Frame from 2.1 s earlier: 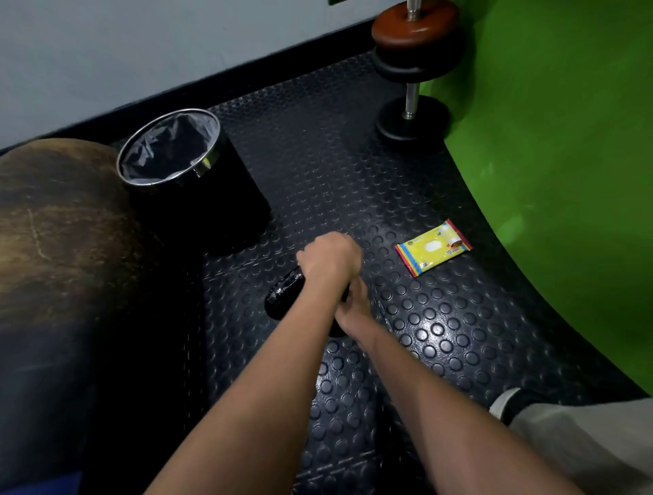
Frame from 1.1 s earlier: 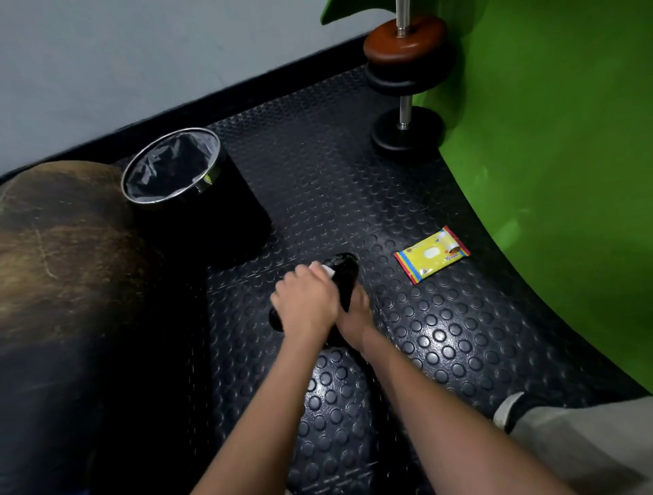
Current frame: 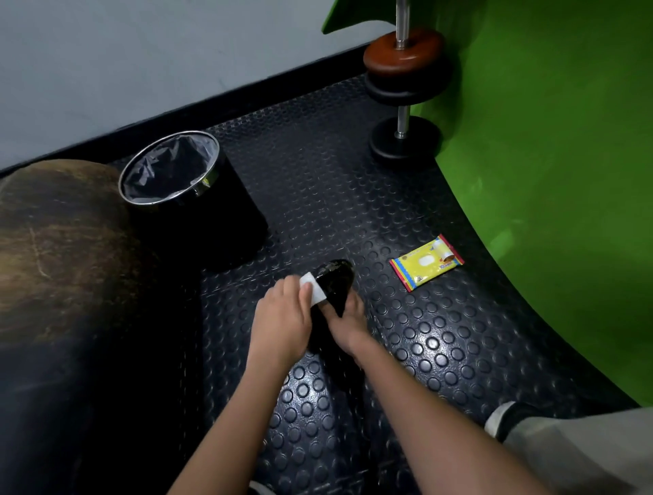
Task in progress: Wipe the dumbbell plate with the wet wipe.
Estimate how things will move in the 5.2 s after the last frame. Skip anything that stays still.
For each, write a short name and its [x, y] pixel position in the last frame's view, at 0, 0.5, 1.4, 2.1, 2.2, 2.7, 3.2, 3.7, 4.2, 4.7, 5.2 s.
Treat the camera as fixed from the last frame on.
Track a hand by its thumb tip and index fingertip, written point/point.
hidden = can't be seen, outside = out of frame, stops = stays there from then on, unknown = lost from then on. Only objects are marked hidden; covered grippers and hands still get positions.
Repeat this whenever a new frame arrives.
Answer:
white wet wipe: [312, 289] [279, 304] [333, 260] [336, 279] [351, 266] [323, 285] [279, 315] [287, 307] [323, 280] [308, 260] [352, 268]
black dumbbell plate: [326, 289] [314, 291] [298, 304] [322, 298] [301, 306] [331, 292] [315, 292] [322, 293] [325, 291] [297, 299] [312, 306]
left hand: [304, 283]/[302, 294] [291, 313]/[280, 302] [340, 261]/[335, 262] [320, 268]/[313, 268] [337, 264]/[333, 252] [305, 267]/[303, 284] [254, 307]/[273, 311] [268, 288]/[290, 310] [323, 271]/[302, 283] [334, 281]/[326, 274] [332, 266]/[334, 253]
right hand: [321, 300]/[346, 285] [319, 296]/[346, 284] [318, 301]/[339, 290] [320, 307]/[343, 284] [319, 311]/[338, 293] [322, 303]/[345, 283] [319, 297]/[346, 283] [322, 297]/[348, 284] [318, 304]/[339, 284] [317, 317]/[330, 300] [320, 304]/[340, 287]

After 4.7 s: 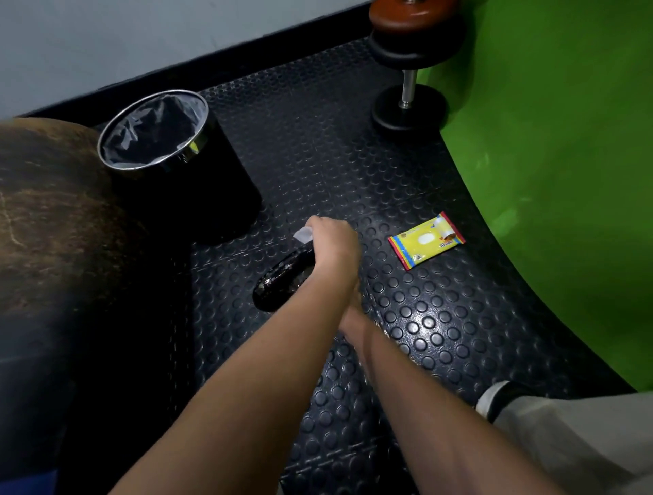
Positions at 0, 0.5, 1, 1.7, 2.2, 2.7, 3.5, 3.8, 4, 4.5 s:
white wet wipe: [304, 235] [350, 244] [282, 284] [278, 287] [273, 293] [265, 274] [361, 258] [353, 263] [322, 257] [264, 287]
black dumbbell plate: [292, 276] [307, 283] [311, 266] [312, 267] [312, 269] [309, 273] [292, 281] [286, 283] [318, 277] [307, 273]
left hand: [330, 257]/[323, 249] [330, 241]/[332, 227] [264, 264]/[281, 284] [256, 278]/[278, 294] [248, 285]/[258, 282] [247, 265]/[266, 266] [347, 249]/[332, 251] [349, 243]/[332, 251] [310, 242]/[303, 264] [240, 277]/[272, 288]
right hand: [312, 294]/[325, 277] [315, 281]/[336, 264] [315, 272]/[339, 258] [314, 272]/[341, 258] [316, 272]/[341, 265] [312, 280]/[352, 270] unknown

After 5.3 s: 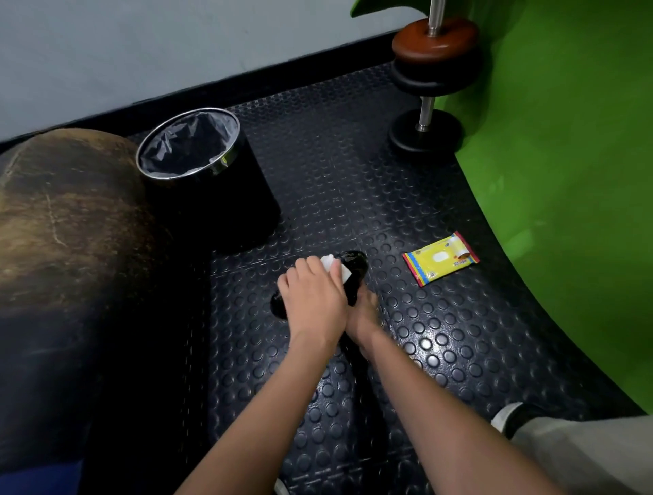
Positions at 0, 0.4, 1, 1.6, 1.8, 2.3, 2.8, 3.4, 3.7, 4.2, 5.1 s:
white wet wipe: [336, 267] [369, 251] [341, 266] [297, 287] [315, 275] [364, 244] [368, 248] [291, 299] [322, 266] [301, 295] [317, 278]
black dumbbell plate: [337, 282] [309, 291] [336, 284] [329, 277] [335, 276] [307, 293] [304, 291] [327, 282] [337, 277] [327, 280] [320, 271]
left hand: [329, 264]/[317, 280] [363, 255]/[348, 257] [332, 253]/[324, 259] [290, 286]/[293, 293] [314, 280]/[298, 280] [358, 249]/[341, 257] [358, 266]/[353, 263] [274, 281]/[299, 286] [307, 256]/[316, 271] [286, 278]/[309, 278] [306, 259]/[310, 269]
right hand: [328, 288]/[345, 281] [341, 312]/[345, 307] [327, 290]/[350, 279] [331, 287]/[353, 275] [328, 289]/[349, 275] [336, 303]/[339, 295] [325, 304]/[339, 296] [332, 286]/[356, 276] [338, 286]/[355, 273] [339, 279]/[352, 268] [328, 273]/[329, 263]

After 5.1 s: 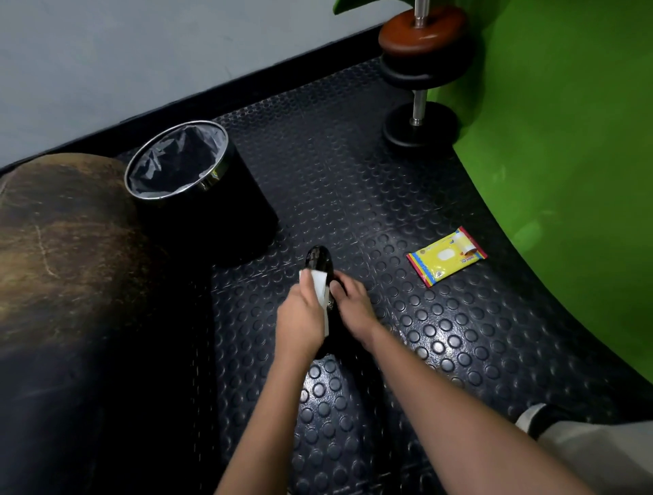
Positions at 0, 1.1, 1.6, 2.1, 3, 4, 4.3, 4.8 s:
white wet wipe: [319, 291] [317, 311] [326, 267] [321, 297] [312, 308] [300, 314] [281, 283] [278, 292]
black dumbbell plate: [322, 281] [319, 283] [323, 308] [321, 278] [322, 284] [325, 287] [326, 295] [327, 299]
left hand: [306, 273]/[311, 281] [305, 291]/[318, 311] [313, 252]/[310, 257] [311, 281]/[318, 306] [317, 305]/[307, 322] [302, 317]/[304, 318] [281, 293]/[277, 274] [286, 300]/[277, 284]
right hand: [331, 282]/[331, 271] [332, 281]/[333, 272] [334, 282]/[334, 272] [332, 280]/[332, 272] [336, 284]/[339, 276] [343, 290]/[351, 280] [335, 308]/[357, 311] [336, 312]/[360, 304]

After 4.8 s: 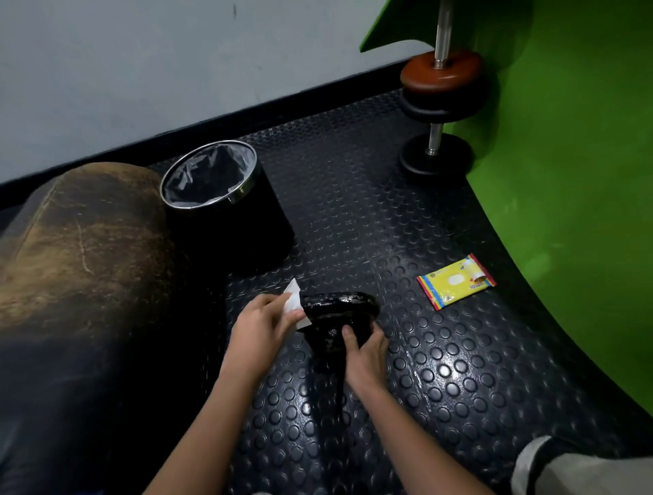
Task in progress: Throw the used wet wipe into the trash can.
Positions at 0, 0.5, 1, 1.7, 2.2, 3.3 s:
white wet wipe: [294, 302] [253, 315] [256, 253] [148, 1] [183, 127] [239, 196]
left hand: [301, 310]/[293, 295] [276, 297]/[266, 300] [255, 244]/[256, 237] [131, 5]/[129, 5] [170, 128]/[168, 122] [238, 190]/[243, 200]
right hand: [346, 326]/[369, 321] [387, 319]/[385, 313] [354, 225]/[349, 223] outside/[150, 6] [200, 123]/[197, 125] [242, 195]/[242, 206]

